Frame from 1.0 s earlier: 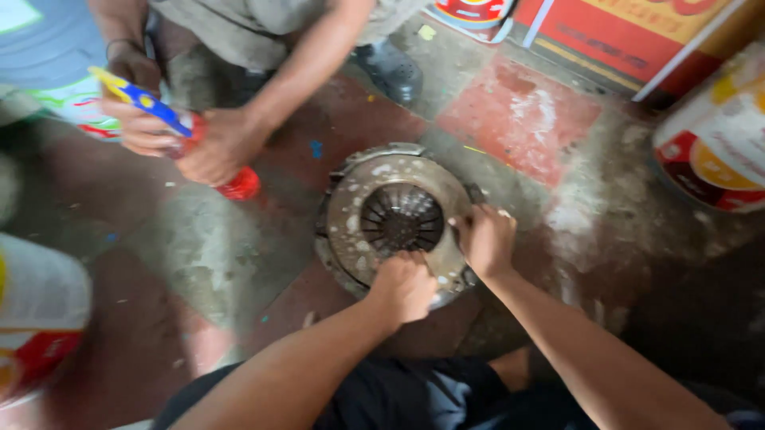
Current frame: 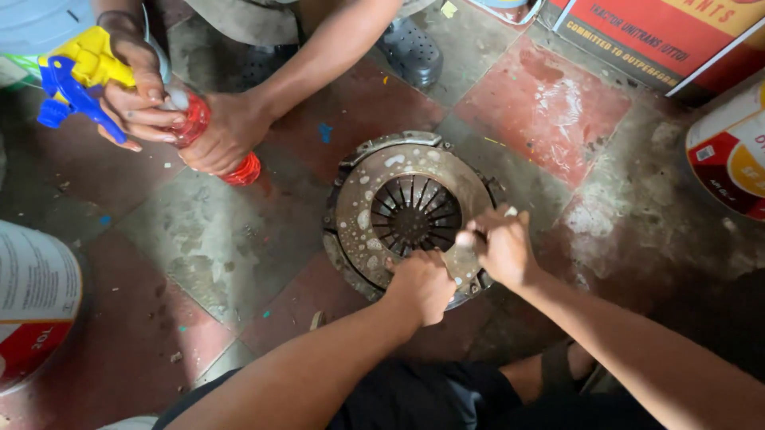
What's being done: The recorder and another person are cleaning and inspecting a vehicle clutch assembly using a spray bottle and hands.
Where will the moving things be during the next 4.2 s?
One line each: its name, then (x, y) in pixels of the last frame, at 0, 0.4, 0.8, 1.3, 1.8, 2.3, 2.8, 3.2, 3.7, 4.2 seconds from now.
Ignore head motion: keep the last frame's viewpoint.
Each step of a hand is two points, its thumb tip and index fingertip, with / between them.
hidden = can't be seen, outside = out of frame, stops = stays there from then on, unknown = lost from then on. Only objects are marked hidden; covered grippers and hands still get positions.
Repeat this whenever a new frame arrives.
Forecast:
small dark scrubbing pad: (476, 242) (478, 259) (483, 245) (486, 268) (494, 239) (490, 249) (477, 269) (475, 247) (464, 273) (479, 250)
left hand: (431, 301)/(429, 285) (432, 300)/(431, 283) (439, 299)/(432, 284) (447, 301)/(431, 279) (437, 296)/(430, 286) (438, 306)/(427, 278) (434, 301)/(422, 290) (445, 309)/(426, 286) stops
right hand: (467, 233)/(471, 231) (477, 248)/(477, 244) (482, 237)/(486, 236) (484, 253)/(487, 253) (483, 240)/(490, 241) (482, 243)/(489, 244) (476, 259)/(477, 258) (467, 252)/(471, 250) (464, 261)/(471, 262) (470, 258)/(472, 255)

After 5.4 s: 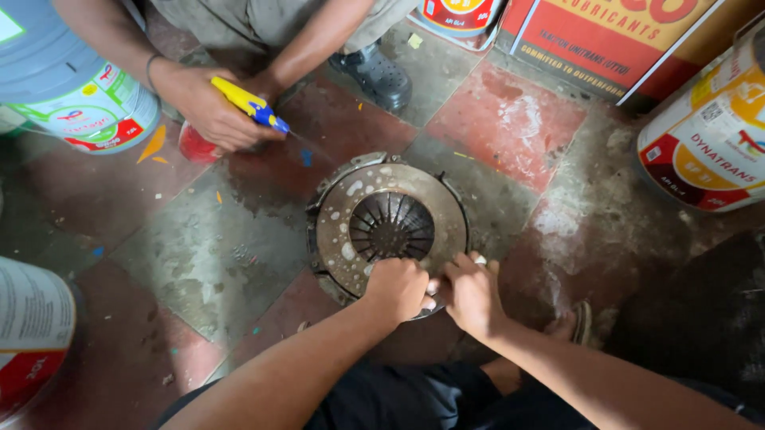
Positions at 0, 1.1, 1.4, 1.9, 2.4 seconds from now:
small dark scrubbing pad: (442, 288) (458, 236) (459, 237) (445, 278) (460, 241)
right hand: (445, 271)/(452, 269) (456, 247)/(461, 245) (454, 248)/(458, 248) (449, 260)/(452, 262) (459, 240)/(464, 244)

